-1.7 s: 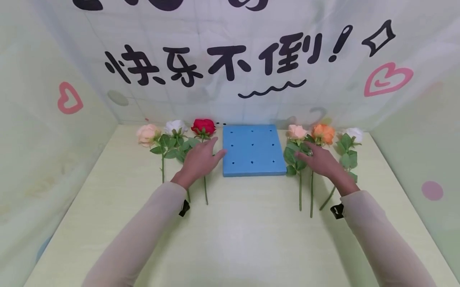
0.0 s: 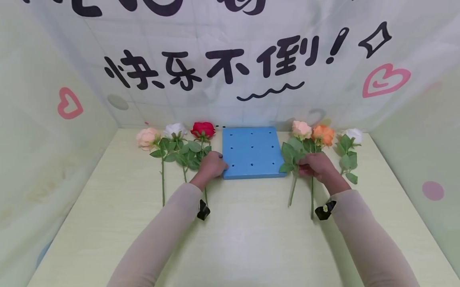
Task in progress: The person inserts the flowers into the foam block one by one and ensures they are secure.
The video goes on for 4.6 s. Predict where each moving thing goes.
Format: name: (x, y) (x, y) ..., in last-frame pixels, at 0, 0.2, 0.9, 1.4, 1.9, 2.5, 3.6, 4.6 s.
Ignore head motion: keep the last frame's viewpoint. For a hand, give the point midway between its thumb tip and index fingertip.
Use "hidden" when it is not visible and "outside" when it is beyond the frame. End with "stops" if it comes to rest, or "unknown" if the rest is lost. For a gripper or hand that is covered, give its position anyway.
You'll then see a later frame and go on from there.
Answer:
pale pink rose: (298, 157) (298, 153) (310, 125) (317, 101) (312, 94) (304, 96) (287, 96) (293, 98)
right hand: (289, 162) (292, 158) (293, 132) (292, 112) (289, 106) (282, 109) (271, 111) (275, 114)

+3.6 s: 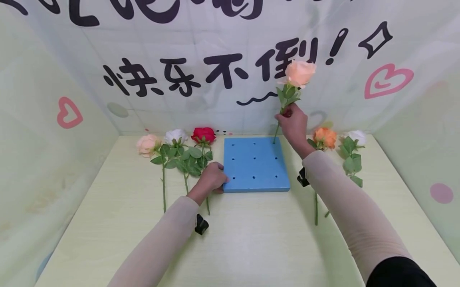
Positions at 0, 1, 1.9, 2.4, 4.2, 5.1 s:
orange rose: (316, 164) (316, 164) (316, 164) (316, 164) (319, 160) (326, 141)
right hand: (271, 115) (276, 117) (307, 130) (309, 148) (310, 153) (315, 135)

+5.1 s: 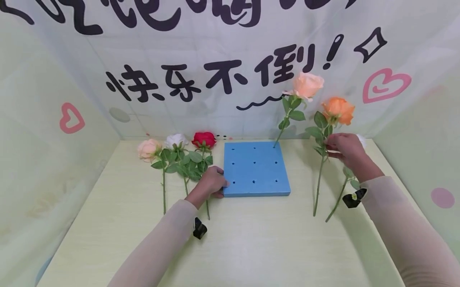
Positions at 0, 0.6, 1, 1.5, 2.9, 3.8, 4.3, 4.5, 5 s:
orange rose: (325, 147) (326, 129) (326, 119) (325, 111) (305, 110) (300, 110) (302, 110) (305, 111) (312, 113)
right hand: (315, 140) (317, 126) (317, 120) (315, 115) (294, 115) (289, 115) (290, 114) (295, 113) (305, 113)

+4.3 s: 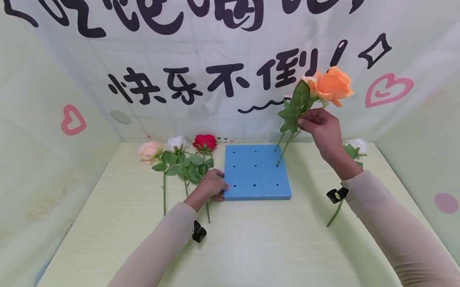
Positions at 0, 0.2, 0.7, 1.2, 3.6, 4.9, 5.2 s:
orange rose: (304, 114) (307, 115) (314, 117) stops
white rose: (351, 171) (351, 171) (351, 171) (351, 171) (359, 168) (364, 134) (366, 133)
right hand: (292, 118) (297, 118) (307, 118) (325, 124) (350, 157) (358, 124) (359, 122)

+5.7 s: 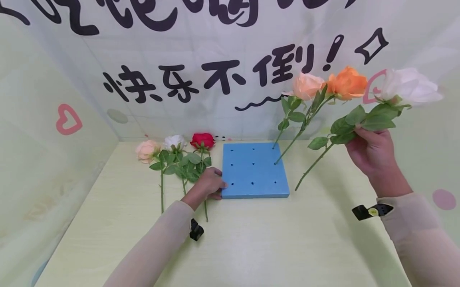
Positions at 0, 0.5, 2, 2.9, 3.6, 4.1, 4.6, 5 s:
white rose: (357, 124) (336, 127) (321, 132) (331, 137) stops
left hand: (218, 178) (218, 178) (218, 178) (216, 178) (192, 180) (194, 186) (194, 184) (194, 181)
right hand: (347, 119) (325, 124) (310, 129) (308, 142) (289, 163) (279, 174) stops

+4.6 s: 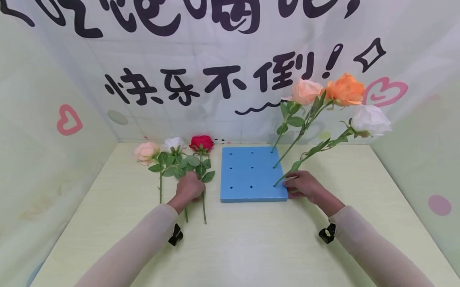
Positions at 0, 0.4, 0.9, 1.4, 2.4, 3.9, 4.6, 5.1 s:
red rose: (201, 171) (201, 170) (200, 154) (193, 130) (203, 119) (210, 119) (208, 124) (208, 124)
left hand: (192, 186) (193, 183) (190, 169) (195, 146) (206, 131) (212, 132) (211, 134) (198, 141)

